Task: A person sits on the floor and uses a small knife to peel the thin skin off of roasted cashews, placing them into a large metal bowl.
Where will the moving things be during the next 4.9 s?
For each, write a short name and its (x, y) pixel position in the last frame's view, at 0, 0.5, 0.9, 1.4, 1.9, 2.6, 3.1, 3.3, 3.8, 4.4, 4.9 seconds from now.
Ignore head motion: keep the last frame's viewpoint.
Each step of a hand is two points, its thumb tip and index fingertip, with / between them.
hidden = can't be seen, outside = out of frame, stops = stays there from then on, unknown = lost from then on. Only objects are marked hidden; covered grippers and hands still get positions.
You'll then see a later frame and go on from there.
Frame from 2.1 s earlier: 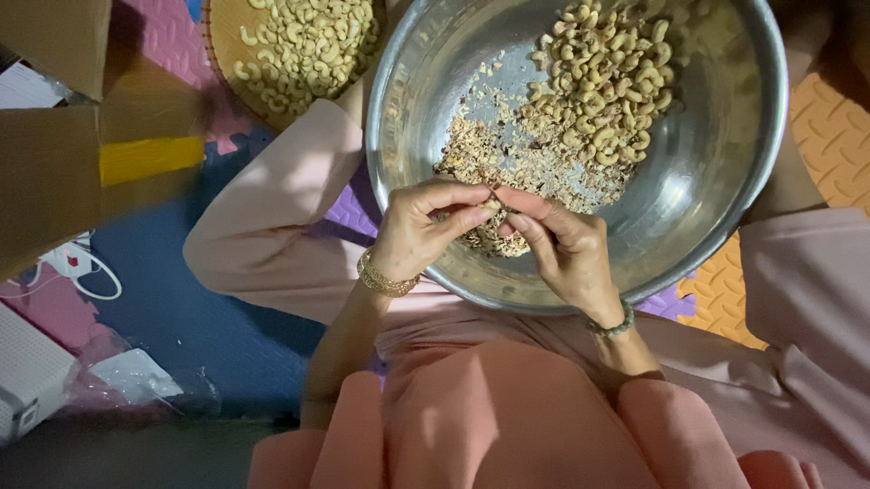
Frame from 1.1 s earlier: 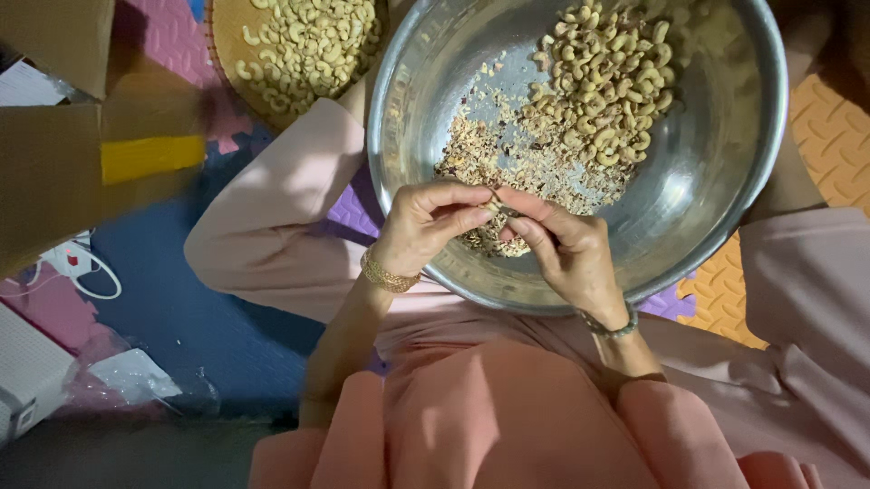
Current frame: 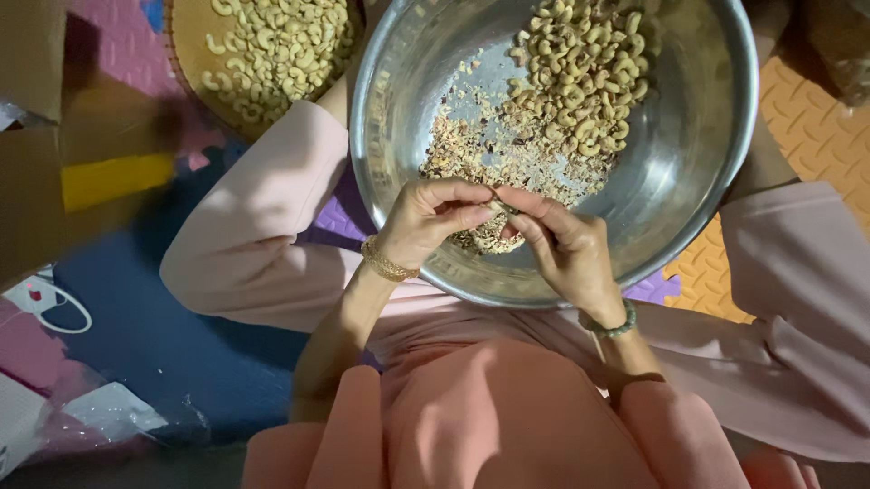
small black-handled knife: (507, 209) (513, 204) (513, 211) (511, 210) (525, 204) (515, 211) (523, 202) (521, 200) (543, 263) (536, 237) (565, 225)
left hand: (484, 219)/(494, 200) (488, 219)/(497, 199) (486, 220)/(501, 201) (494, 221)/(505, 203) (495, 215)/(508, 195) (495, 221)/(506, 204) (496, 210)/(500, 181) (505, 215)/(507, 198) (480, 194)/(487, 195) (469, 182)/(486, 167) (313, 35)/(311, 27)
right hand: (513, 224)/(500, 196) (524, 217)/(508, 199) (516, 229)/(505, 193) (521, 220)/(506, 192) (532, 224)/(519, 188) (523, 226)/(510, 194) (535, 215)/(518, 188) (537, 210)/(519, 189) (540, 215)/(521, 196) (531, 208)/(512, 188) (528, 216)/(533, 218)

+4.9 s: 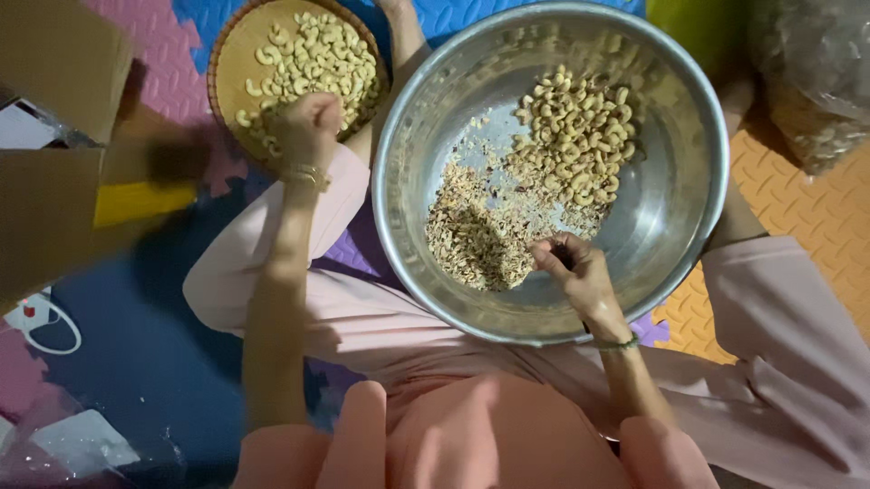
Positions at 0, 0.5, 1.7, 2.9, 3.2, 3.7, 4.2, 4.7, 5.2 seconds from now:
small black-handled knife: (565, 265) (572, 265) (558, 251) (565, 249) (553, 247) (555, 246) (557, 245) (542, 246) (536, 243)
left hand: (352, 88)/(351, 82) (544, 117)/(538, 116) (521, 226)/(534, 205) (519, 228)/(533, 210) (512, 225)/(526, 207) (517, 227)/(529, 214) (515, 229)/(526, 210) (520, 228)/(529, 206) (514, 233)/(520, 213)
right hand: (531, 255)/(536, 257) (541, 250)/(542, 250) (565, 265)/(556, 229) (568, 266)/(555, 242) (556, 265)/(544, 243) (564, 253)/(547, 234) (559, 262)/(557, 220) (549, 265)/(539, 236) (546, 260)/(536, 236)

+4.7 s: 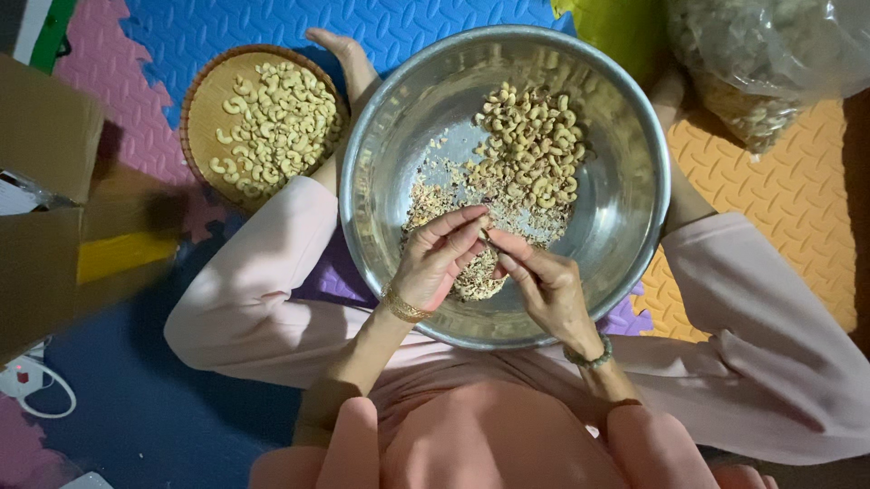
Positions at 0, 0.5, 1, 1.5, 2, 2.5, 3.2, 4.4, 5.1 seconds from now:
small black-handled knife: (493, 247) (490, 246) (516, 238) (503, 241) (497, 244) (498, 245) (498, 249) (502, 241) (524, 273)
left hand: (475, 234)/(482, 213) (473, 240)/(476, 221) (470, 240)/(479, 220) (481, 257)/(487, 224) (479, 264)/(484, 231) stops
right hand: (504, 264)/(489, 238) (502, 260)/(488, 239) (519, 252)/(512, 224) (508, 261)/(500, 222) (502, 263)/(495, 225) (504, 264)/(495, 225) (504, 267)/(494, 233) (509, 259)/(496, 227) (523, 250)/(504, 229)

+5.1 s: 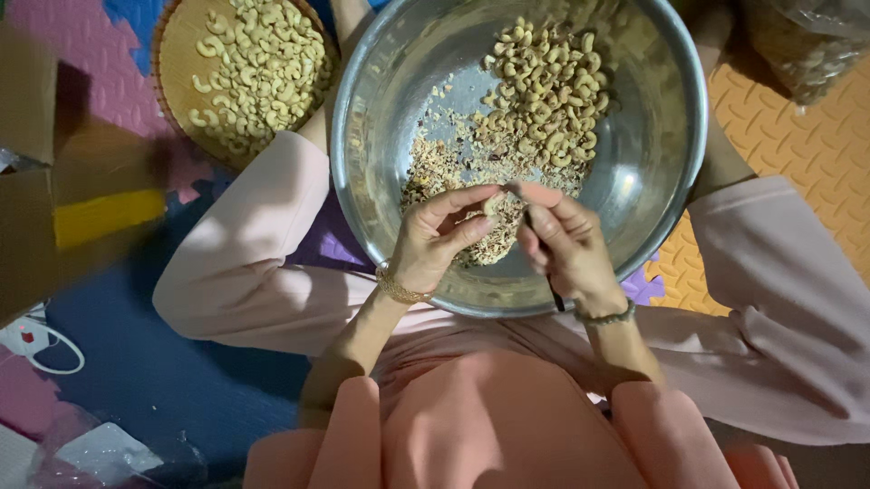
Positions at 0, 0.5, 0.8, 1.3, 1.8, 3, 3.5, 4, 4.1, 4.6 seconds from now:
small black-handled knife: (536, 242) (510, 205) (505, 205) (510, 208) (503, 208) (500, 217) (504, 219) (519, 212) (508, 210) (494, 206)
cashew nut: (492, 205) (489, 200) (487, 201) (490, 206) (489, 208) (478, 207) (480, 207) (475, 201) stops
left hand: (492, 231)/(495, 196) (484, 225)/(490, 193) (484, 227)/(487, 198) (489, 231)/(490, 202) (487, 229)/(488, 202) (473, 222)/(479, 199) (474, 226)/(478, 198) (472, 223)/(472, 187) stops
right hand: (536, 216)/(515, 192) (516, 229)/(507, 188) (511, 229)/(502, 189) (518, 231)/(506, 193) (517, 222)/(501, 193) (513, 232)/(495, 206) (520, 238)/(501, 204) (530, 226)/(512, 192) (522, 229)/(506, 192) (508, 227)/(491, 199)

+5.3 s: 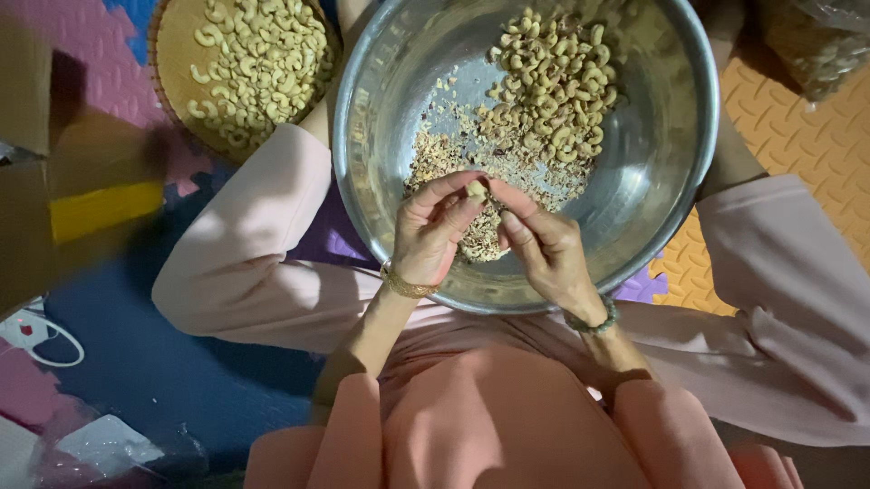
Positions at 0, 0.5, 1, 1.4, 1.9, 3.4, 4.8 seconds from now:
left hand: (474, 209)/(472, 180) (474, 213)/(469, 192) (474, 216)/(473, 190) (474, 209)/(472, 184) (475, 214)/(469, 196) stops
right hand: (508, 221)/(493, 186) (506, 227)/(495, 193) (514, 219)/(495, 197) (516, 223)/(506, 184) (506, 229)/(496, 191) (498, 228)/(496, 185) (522, 211)/(505, 185)

